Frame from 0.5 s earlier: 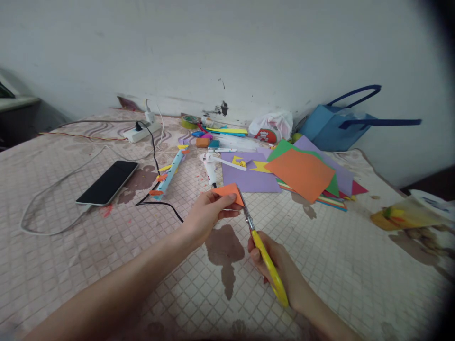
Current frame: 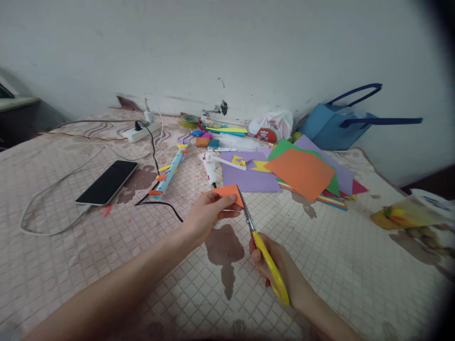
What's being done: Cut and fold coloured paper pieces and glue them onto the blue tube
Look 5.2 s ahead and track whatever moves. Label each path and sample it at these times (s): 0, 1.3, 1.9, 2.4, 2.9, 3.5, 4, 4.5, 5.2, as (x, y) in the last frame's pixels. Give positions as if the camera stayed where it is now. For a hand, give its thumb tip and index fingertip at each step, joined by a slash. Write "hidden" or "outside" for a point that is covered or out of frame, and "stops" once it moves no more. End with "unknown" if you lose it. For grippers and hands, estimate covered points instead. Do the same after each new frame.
scissors with yellow and red handles: (259, 242) (259, 242) (259, 241) (277, 223) (275, 212) (264, 210) (264, 212) (259, 237) (254, 244)
small orange paper piece: (230, 194) (233, 198) (233, 198) (243, 219) (248, 226) (236, 211) (235, 208) (231, 192) (225, 186)
left hand: (238, 196)/(238, 199) (241, 200)/(242, 202) (241, 200)/(243, 202) (241, 222)/(246, 221) (236, 215)/(246, 208) (242, 209)/(234, 213) (241, 211)/(235, 215) (235, 194)/(234, 200) (231, 186)/(231, 191)
right hand: (246, 247)/(254, 256) (248, 244)/(255, 255) (247, 245)/(252, 254) (262, 224)/(263, 235) (255, 224)/(260, 222) (245, 218)/(248, 220) (247, 218)/(251, 222) (250, 241)/(245, 249) (238, 250)/(237, 252)

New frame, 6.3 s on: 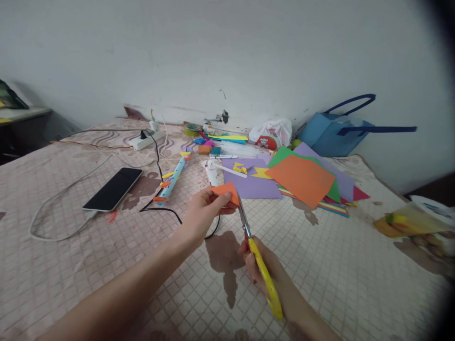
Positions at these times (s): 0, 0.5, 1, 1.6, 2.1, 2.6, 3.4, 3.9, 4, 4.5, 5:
left hand: (233, 193)/(232, 198) (234, 193)/(232, 197) (233, 192)/(231, 196) (233, 193)/(231, 197) (233, 193)/(232, 197) (234, 195)/(233, 200) (236, 197)/(235, 202) (236, 197)/(235, 204) (237, 197)/(235, 203) (237, 199)/(236, 204) (237, 201)/(237, 206)
right hand: (240, 254)/(244, 260) (242, 252)/(251, 266) (244, 251)/(252, 264) (242, 251)/(250, 263) stops

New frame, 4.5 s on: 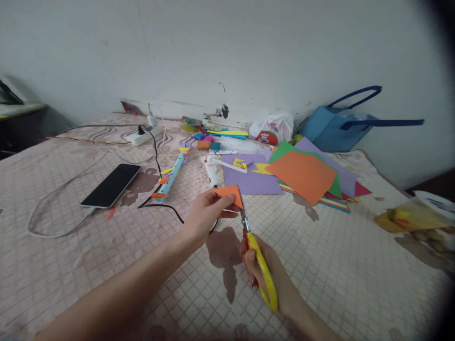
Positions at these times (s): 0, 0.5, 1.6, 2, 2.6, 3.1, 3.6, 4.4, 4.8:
scissors with yellow and red handles: (254, 244) (254, 244) (281, 204) stops
small orange paper piece: (230, 195) (231, 196) (235, 208) (235, 205) (242, 206) (242, 205) (240, 201) (234, 205) (236, 205)
left hand: (236, 195)/(235, 200) (237, 197)/(237, 202) (241, 210)/(238, 215) (236, 201)/(235, 207) (239, 209)/(234, 211) (236, 215)/(237, 207) (238, 210)/(233, 208) (242, 213)/(235, 199) (239, 210)/(232, 208)
right hand: (243, 245)/(246, 259) (240, 245)/(247, 258) (248, 206)/(243, 203) (243, 205)/(243, 210) (250, 199)/(252, 205) (255, 204)/(249, 202) (246, 210)/(247, 210) (244, 209)/(245, 201) (241, 214)/(245, 212)

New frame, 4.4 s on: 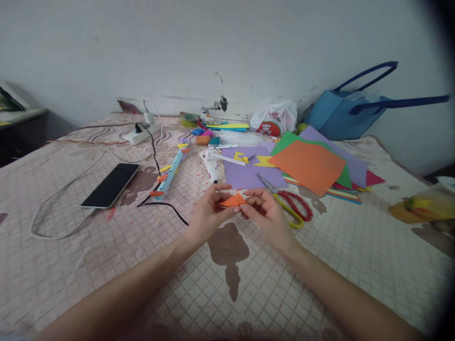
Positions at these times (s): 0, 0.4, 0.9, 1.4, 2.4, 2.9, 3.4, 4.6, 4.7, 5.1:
small orange paper piece: (234, 201) (236, 200) (236, 201) (236, 203) (239, 211) (239, 216) (239, 211) stops
left hand: (242, 209)/(234, 194) (239, 205)/(232, 204) (239, 207)/(231, 208) (238, 206)/(230, 206) (241, 210)/(233, 202) (242, 215)/(237, 204) (244, 213)/(239, 206) (224, 189)/(232, 205) (227, 191)/(234, 205) (242, 208)/(239, 211)
right hand: (244, 204)/(246, 196) (241, 209)/(246, 207) (242, 206)/(246, 212) (240, 209)/(245, 209) (244, 205)/(242, 212) (242, 214)/(245, 217) (246, 206)/(246, 213) stops

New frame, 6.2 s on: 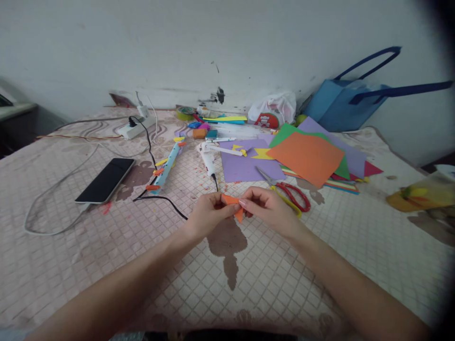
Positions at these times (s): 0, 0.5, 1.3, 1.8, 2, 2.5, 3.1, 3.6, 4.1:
small orange paper piece: (235, 205) (236, 206) (237, 201) (238, 201) (239, 199) (236, 201) (235, 207) (235, 203) (233, 192)
left hand: (242, 206)/(237, 211) (230, 192)/(232, 204) (246, 208)/(240, 219) (249, 230)/(245, 222) (249, 217)/(243, 223) (243, 205)/(236, 212) (235, 192)/(231, 203) (238, 196)/(233, 204) (234, 192)/(230, 203)
right hand: (240, 201)/(243, 209) (240, 200)/(245, 208) (243, 197)/(246, 205) (244, 196)/(248, 204) (244, 196)/(249, 205) (243, 198)/(247, 208) (240, 200)/(247, 210) (241, 198)/(242, 206) (251, 192)/(244, 191)

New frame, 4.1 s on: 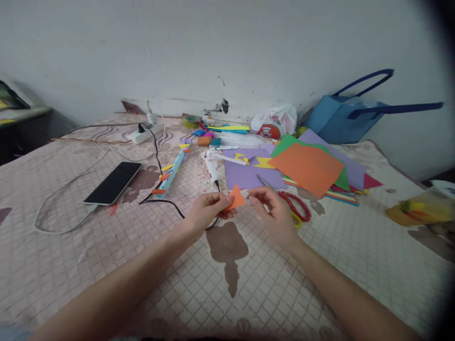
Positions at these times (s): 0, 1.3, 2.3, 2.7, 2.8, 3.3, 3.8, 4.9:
small orange paper piece: (236, 199) (234, 213) (241, 209) (240, 203) (241, 204) (242, 198) (240, 200) (237, 205)
left hand: (237, 198)/(233, 209) (236, 199)/(233, 207) (238, 209)/(232, 200) (231, 204)/(240, 199) (232, 205)/(240, 199) (238, 207)/(237, 204) (239, 204)/(232, 203) (242, 206)/(236, 210)
right hand: (253, 199)/(247, 198) (239, 212)/(244, 220) (249, 202)/(250, 199) (252, 204)/(246, 196) (249, 206)/(246, 197) (248, 206)/(250, 203) (246, 205)/(251, 202) (243, 207)/(243, 210)

